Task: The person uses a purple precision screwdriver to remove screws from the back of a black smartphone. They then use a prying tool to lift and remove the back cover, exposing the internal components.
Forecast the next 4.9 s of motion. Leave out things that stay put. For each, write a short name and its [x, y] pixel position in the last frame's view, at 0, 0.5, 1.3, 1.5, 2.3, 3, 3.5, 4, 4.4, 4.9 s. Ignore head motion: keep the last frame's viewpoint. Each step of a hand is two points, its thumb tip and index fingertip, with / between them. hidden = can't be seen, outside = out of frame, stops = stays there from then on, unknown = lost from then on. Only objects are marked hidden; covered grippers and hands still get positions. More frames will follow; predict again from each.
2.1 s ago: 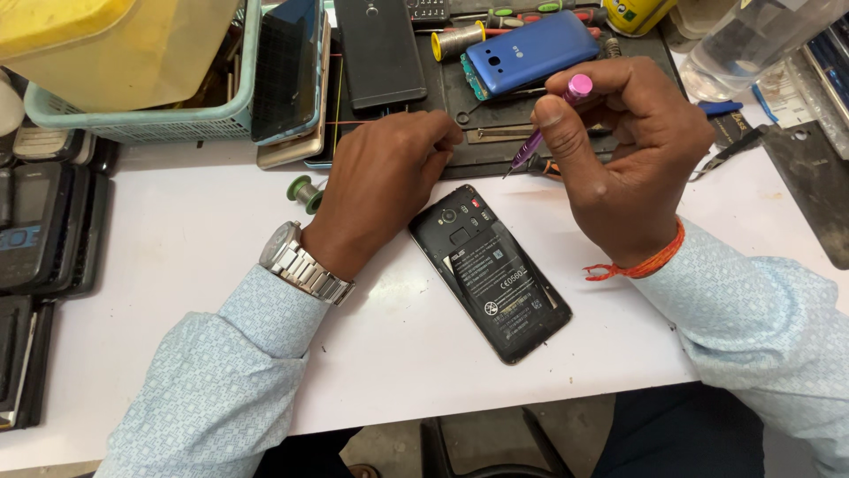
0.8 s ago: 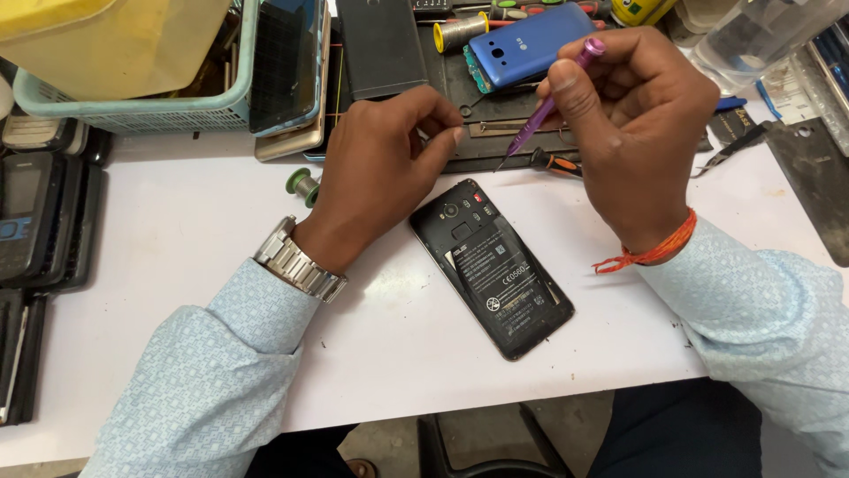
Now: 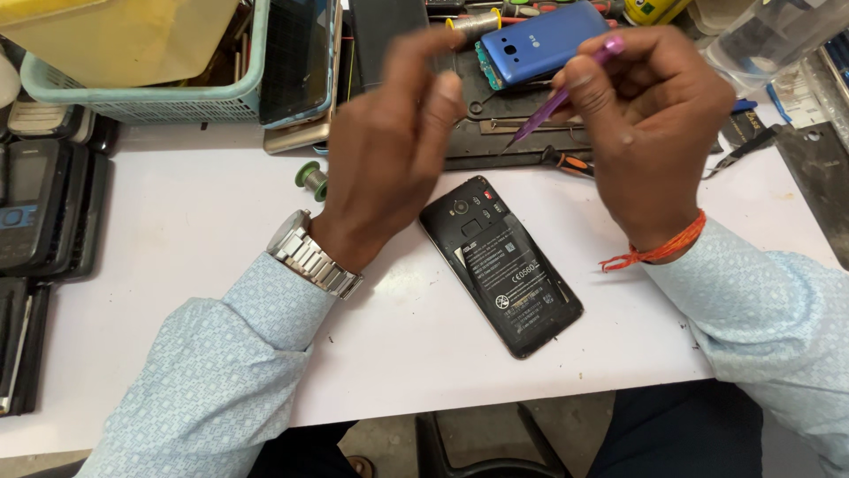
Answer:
purple precision screwdriver: [557, 100] [566, 94] [541, 105] [541, 110] [531, 118] [534, 113] [540, 108] [557, 91] [563, 87] [587, 104]
left hand: [449, 84]/[454, 58] [397, 82]/[418, 133] [478, 103]/[436, 155] [486, 113]/[437, 170] [491, 126]/[443, 179] [483, 114]/[439, 171] [476, 168]/[471, 164] [480, 171]/[470, 168] [476, 160]/[454, 153] [473, 142]/[457, 141]
right hand: [577, 63]/[588, 56] [590, 56]/[601, 52] [563, 68]/[570, 66] [560, 62]/[560, 66] [547, 74]/[549, 75] [556, 65]/[553, 73] [556, 61]/[557, 68] [576, 48]/[579, 52] [586, 41]/[588, 41] [585, 45]/[582, 50]

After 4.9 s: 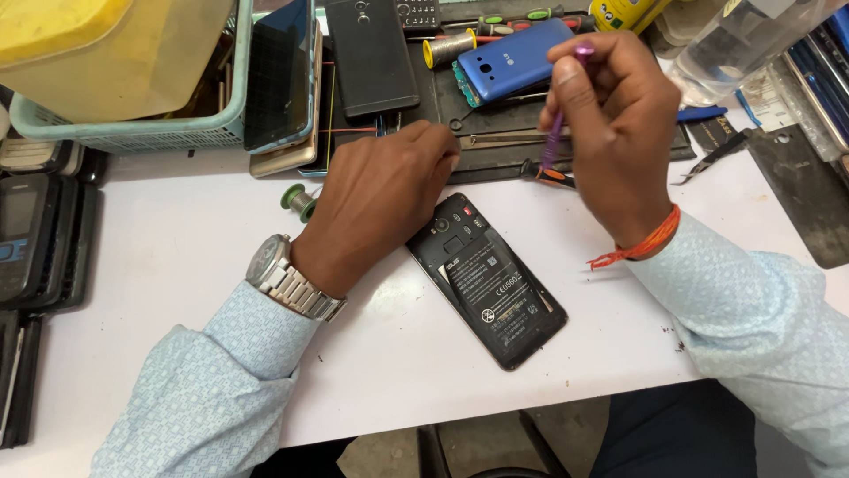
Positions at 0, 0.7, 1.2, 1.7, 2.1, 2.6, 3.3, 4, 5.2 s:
purple precision screwdriver: [558, 119] [507, 170] [508, 177] [506, 207] [502, 215] [496, 215] [507, 190] [522, 156] [504, 163]
left hand: [453, 159]/[438, 157] [445, 172]/[428, 172] [425, 185]/[415, 184] [427, 183]/[420, 177] [427, 183]/[420, 180] [426, 179]/[419, 178] [436, 177]/[420, 179] [438, 160]/[434, 160] [451, 170]/[445, 168]
right hand: [553, 65]/[550, 69] [479, 189]/[492, 171] [481, 194]/[485, 181] [492, 215]/[469, 192] [497, 227]/[466, 191] [493, 230]/[454, 183] [484, 209]/[486, 194] [500, 164]/[499, 149] [481, 179]/[492, 161]

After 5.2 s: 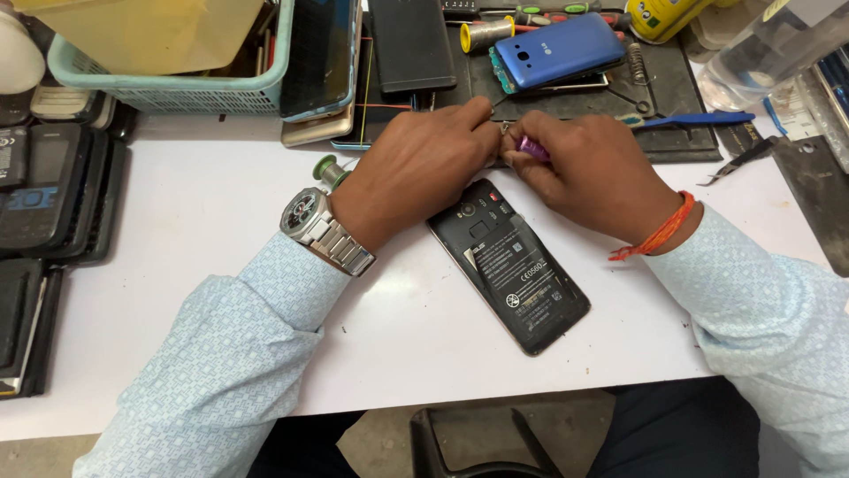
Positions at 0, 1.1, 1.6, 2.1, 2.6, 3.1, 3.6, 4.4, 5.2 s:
purple precision screwdriver: [533, 149] [562, 172] [515, 180] [505, 186] [494, 189] [480, 194] [475, 192] [470, 202] [472, 206]
left hand: [482, 151]/[475, 149] [495, 86]/[480, 102] [403, 32]/[451, 65] [475, 82]/[497, 124] [480, 33]/[483, 73] [477, 220]/[487, 160] [483, 205]/[472, 162] [499, 211]/[459, 193] [506, 212]/[472, 187]
right hand: [510, 163]/[522, 146] [556, 125]/[542, 167] [505, 205]/[499, 183] [500, 211]/[490, 187] [488, 214]/[477, 193] [474, 236]/[471, 218] [479, 237]/[463, 213] [471, 247]/[461, 210] [473, 231]/[469, 201]

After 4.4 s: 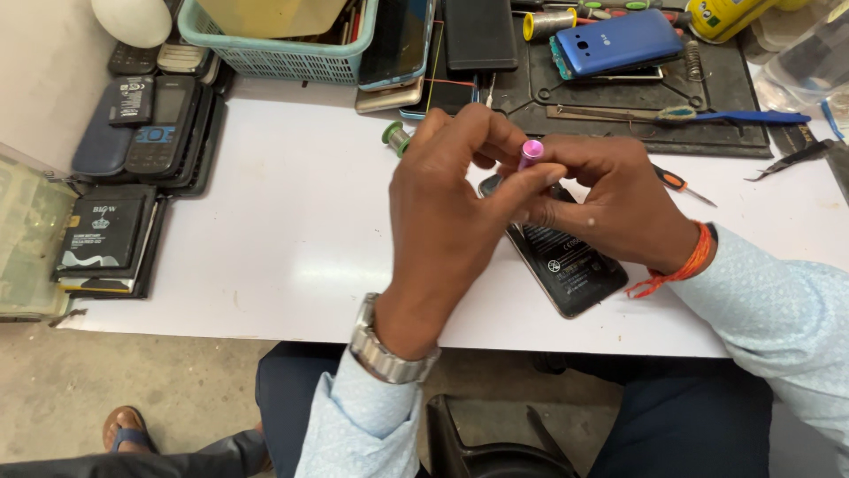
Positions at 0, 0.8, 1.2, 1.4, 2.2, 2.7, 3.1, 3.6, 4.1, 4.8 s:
purple precision screwdriver: [525, 165] [527, 169] [536, 174] [542, 160] [539, 147] [537, 162] [546, 155] [530, 170] [550, 183] [547, 170]
left hand: [554, 170]/[519, 151] [561, 171]/[533, 145] [566, 176]/[532, 157] [554, 172]/[541, 137] [533, 166]/[541, 103] [560, 172]/[537, 144] [549, 166]/[546, 113] [568, 176]/[518, 166] [565, 189]/[531, 174] [496, 193]/[490, 179]
right hand: [520, 211]/[514, 175] [522, 198]/[521, 170] [519, 204]/[519, 186] [524, 204]/[518, 187] [522, 199]/[517, 183] [524, 196]/[533, 175] [523, 206]/[529, 186] [548, 177]/[543, 140] [542, 189]/[573, 157] [568, 166]/[576, 99]

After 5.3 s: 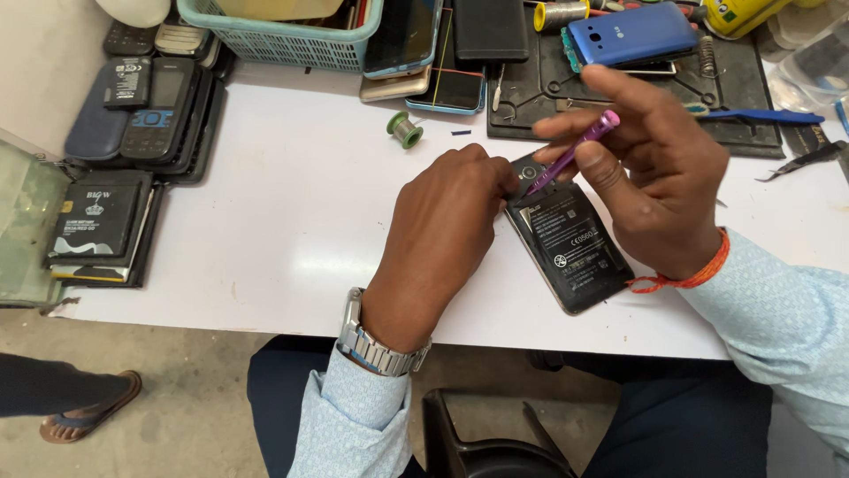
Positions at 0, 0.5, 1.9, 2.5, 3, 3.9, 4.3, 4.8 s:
purple precision screwdriver: [562, 159] [573, 140] [602, 127] [609, 122] [604, 127] [569, 152] [552, 157] [565, 155]
left hand: [498, 200]/[509, 188] [503, 206]/[509, 198] [511, 208]/[515, 200] [493, 205]/[496, 197] [489, 197]/[516, 181] [505, 195]/[515, 179] [532, 208]/[541, 190] [538, 200]/[546, 183]
right hand: [582, 153]/[593, 84] [584, 116]/[594, 73] [612, 102]/[626, 54] [614, 98]/[629, 52] [615, 98]/[630, 49] [572, 144]/[586, 87] [551, 172]/[555, 92] [557, 167]/[561, 91]

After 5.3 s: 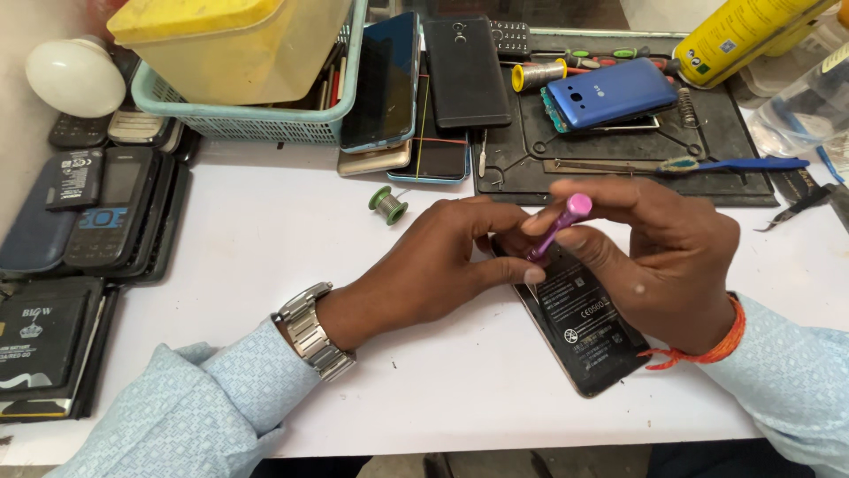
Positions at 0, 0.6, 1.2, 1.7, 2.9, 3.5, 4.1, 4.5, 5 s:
purple precision screwdriver: [553, 235] [552, 236] [559, 214] [597, 190] [549, 183] [550, 185] [550, 185] [604, 150] [580, 221]
left hand: [537, 281]/[536, 256] [544, 286]/[534, 254] [493, 283]/[500, 240] [499, 280]/[508, 249] [499, 279]/[516, 268] [500, 279]/[521, 279] [507, 277]/[514, 259] [516, 297]/[532, 254] [528, 272]/[540, 264]
right hand: [557, 231]/[559, 184] [564, 244]/[562, 193] [564, 204]/[563, 178] [602, 171]/[599, 150] [551, 195]/[543, 180] [550, 198]/[546, 182] [548, 197]/[544, 182] [592, 161]/[585, 161] [577, 215]/[577, 181]

